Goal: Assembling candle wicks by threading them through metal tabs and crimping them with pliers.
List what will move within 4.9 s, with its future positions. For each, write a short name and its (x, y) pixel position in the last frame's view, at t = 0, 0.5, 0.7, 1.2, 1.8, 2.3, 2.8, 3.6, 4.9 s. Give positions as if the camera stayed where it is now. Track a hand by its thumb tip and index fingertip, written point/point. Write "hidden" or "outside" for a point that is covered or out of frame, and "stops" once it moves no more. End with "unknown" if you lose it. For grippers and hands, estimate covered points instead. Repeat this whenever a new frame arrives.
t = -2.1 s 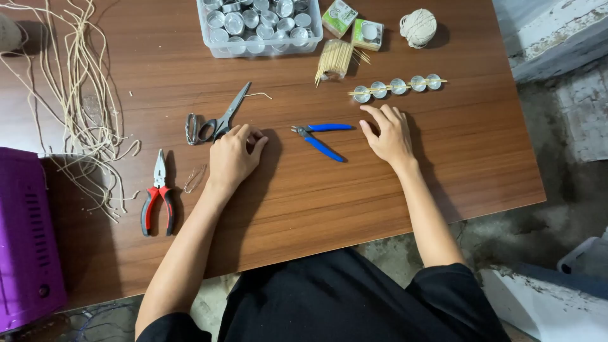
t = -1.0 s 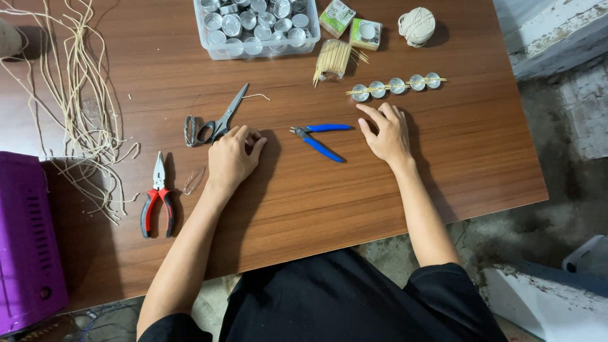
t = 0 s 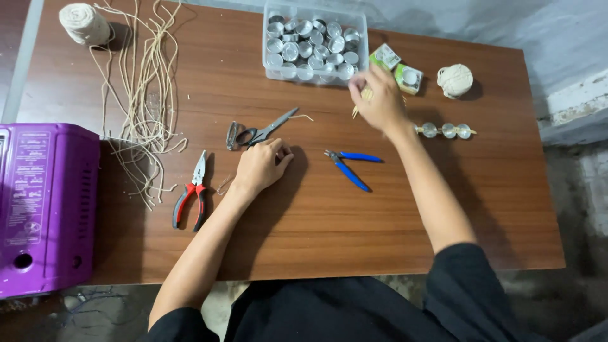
small aluminium tealight cup: hidden (327, 47) (326, 79) (310, 175) (307, 179) (306, 180) (299, 173) stops
short piece of cream wick string: (301, 116) (301, 116) (301, 116) (301, 116) (301, 116) (301, 116) (302, 117) (293, 140) (288, 142)
left hand: (289, 159)/(284, 155) (288, 155)/(281, 153) (289, 155)/(283, 154) (300, 180)/(290, 156) (301, 189)/(296, 168) (302, 190)/(297, 169) (296, 187)/(293, 163) (285, 138)/(287, 137) (283, 146)/(274, 143)
right hand: (348, 84)/(351, 82) (317, 50)/(322, 50) (314, 79)/(319, 82) (313, 184)/(307, 147) (309, 172)/(311, 168) (308, 176)/(310, 171) (312, 128)/(315, 120) (302, 142)/(303, 140) (361, 115)/(360, 109)

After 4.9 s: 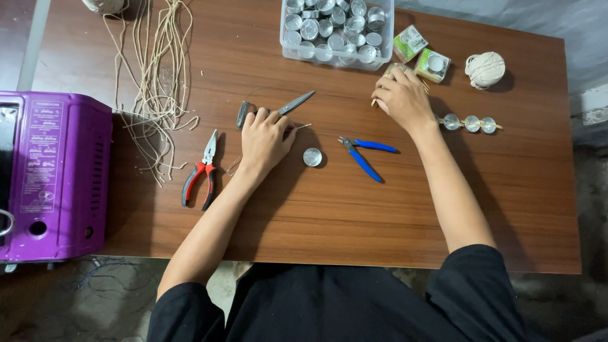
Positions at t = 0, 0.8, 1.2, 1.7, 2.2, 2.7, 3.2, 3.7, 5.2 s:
blue-handled flush cutters: (363, 153) (363, 153) (363, 153) (363, 153) (363, 153) (363, 153) (363, 153) (363, 153) (351, 159)
small bundle of dark wire: (243, 114) (243, 114) (243, 114) (243, 114) (243, 114) (243, 114) (243, 114) (243, 114) (239, 101)
wooden toothpick: (373, 103) (372, 101) hidden hidden hidden (321, 131) (323, 131) hidden (272, 155)
wooden toothpick: hidden hidden hidden (370, 96) (359, 101) (321, 129) (325, 129) hidden (275, 160)
left hand: (294, 130)/(286, 127) (295, 131)/(287, 126) (302, 130)/(297, 123) (298, 129)/(296, 121) (300, 129)/(297, 120) (322, 144)/(318, 137) (323, 143)/(320, 137) (311, 145)/(310, 141) (245, 104)/(235, 102)
right hand: (378, 101)/(379, 95) (370, 98)/(369, 92) (363, 98)/(360, 88) (379, 97)/(381, 96) (358, 105)/(357, 103) (318, 130)/(321, 125) (321, 136)/(323, 126) (313, 138)/(315, 130) (358, 165)/(362, 138)

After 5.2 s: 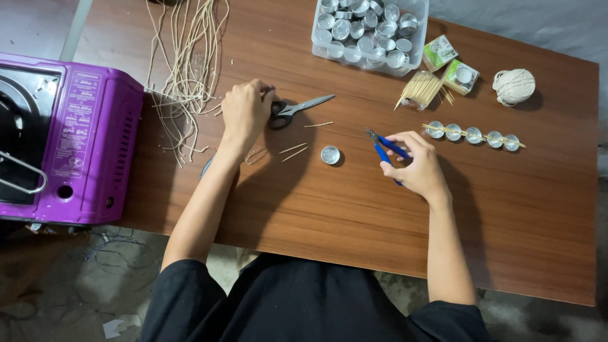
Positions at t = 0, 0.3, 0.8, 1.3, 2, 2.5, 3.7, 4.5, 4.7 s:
blue-handled flush cutters: (387, 151) (382, 139) (372, 131) (371, 130) (372, 130) (371, 133) (379, 147) (385, 147) (384, 148)
small bundle of dark wire: (269, 91) (312, 91) (330, 108) (329, 111) (327, 115) (329, 118) (276, 80) (288, 78) (296, 82)
left hand: (274, 95)/(265, 93) (316, 98)/(315, 88) (337, 111)/(338, 104) (338, 115)/(341, 106) (337, 117)/(340, 107) (338, 122)/(342, 110) (279, 92)/(279, 71) (294, 81)/(293, 76) (302, 86)/(301, 82)
right hand: (380, 167)/(386, 140) (362, 150)/(367, 126) (350, 149)/(354, 132) (353, 149)/(352, 136) (355, 150)/(347, 142) (354, 152)/(351, 158) (377, 164)/(382, 152) (374, 170)/(383, 143) (377, 174)/(382, 144)

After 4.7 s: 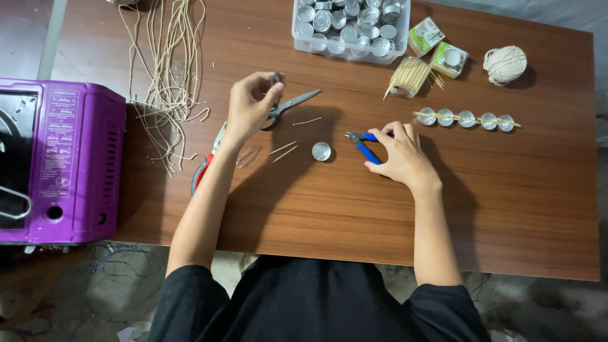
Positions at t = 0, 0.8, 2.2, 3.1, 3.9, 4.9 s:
blue-handled flush cutters: (366, 144) (390, 139) stops
small bundle of dark wire: (276, 81) (311, 114) (290, 96) (259, 77) stops
left hand: (283, 85)/(282, 80) (319, 116)/(317, 108) (295, 92)/(290, 80) (262, 80)/(260, 68) (319, 116)/(319, 114) (308, 146)/(300, 127)
right hand: (368, 167)/(371, 136) (335, 116)/(333, 116) (372, 117)/(373, 109) (350, 125)/(353, 128) (326, 131)/(325, 136) (324, 134)/(325, 129)

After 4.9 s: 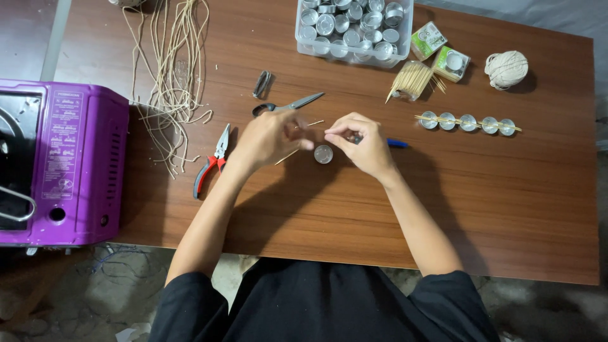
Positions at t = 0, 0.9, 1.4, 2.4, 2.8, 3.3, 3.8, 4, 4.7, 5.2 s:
wooden toothpick: hidden (318, 144) (338, 140) stops
wooden toothpick: (287, 157) (320, 145) (341, 141) stops
short snippet of thin wire: (326, 134) (351, 136) (342, 144) hidden hidden hidden hidden hidden hidden hidden
left hand: (311, 149)/(303, 130) (314, 151)/(310, 146) (335, 147)/(333, 128) (343, 145)/(343, 139) (343, 141)/(344, 136) (342, 141)/(341, 135) (343, 141)/(343, 132) (343, 142)/(343, 133) (341, 144)/(344, 138) (340, 142)/(342, 140)
right hand: (326, 137)/(328, 133) (353, 140)/(355, 136) (342, 146)/(346, 149) (342, 150)/(351, 143) (342, 146)/(349, 135) (344, 147)/(354, 136) (342, 147)/(353, 139) (340, 148)/(351, 139) (344, 146)/(346, 135) (346, 149)/(353, 132)

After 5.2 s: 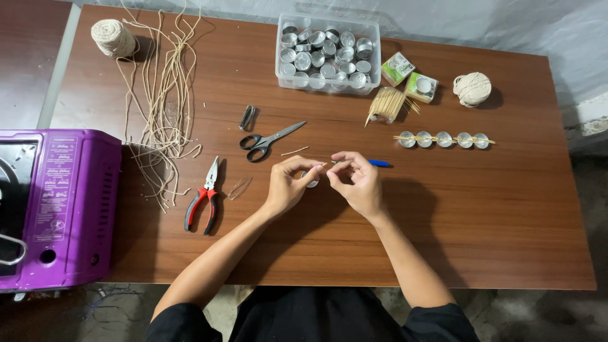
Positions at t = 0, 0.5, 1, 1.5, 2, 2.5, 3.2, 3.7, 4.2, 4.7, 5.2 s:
left hand: (321, 168)/(323, 166) (322, 172)/(323, 171) (320, 174)/(321, 175) (320, 174)/(320, 172) (320, 171)/(320, 171) (317, 173)/(317, 170) (319, 169)/(321, 166) (320, 175)/(318, 166) (320, 174)/(317, 165) (326, 181)/(325, 171) (329, 185)/(326, 170)
right hand: (328, 174)/(333, 158) (325, 174)/(323, 166) (323, 177)/(323, 171) (326, 177)/(326, 161) (323, 169)/(324, 165) (319, 174)/(318, 166) (325, 173)/(331, 153) (325, 177)/(321, 169) (323, 175)/(321, 170) (323, 179)/(324, 183) (327, 176)/(328, 181)

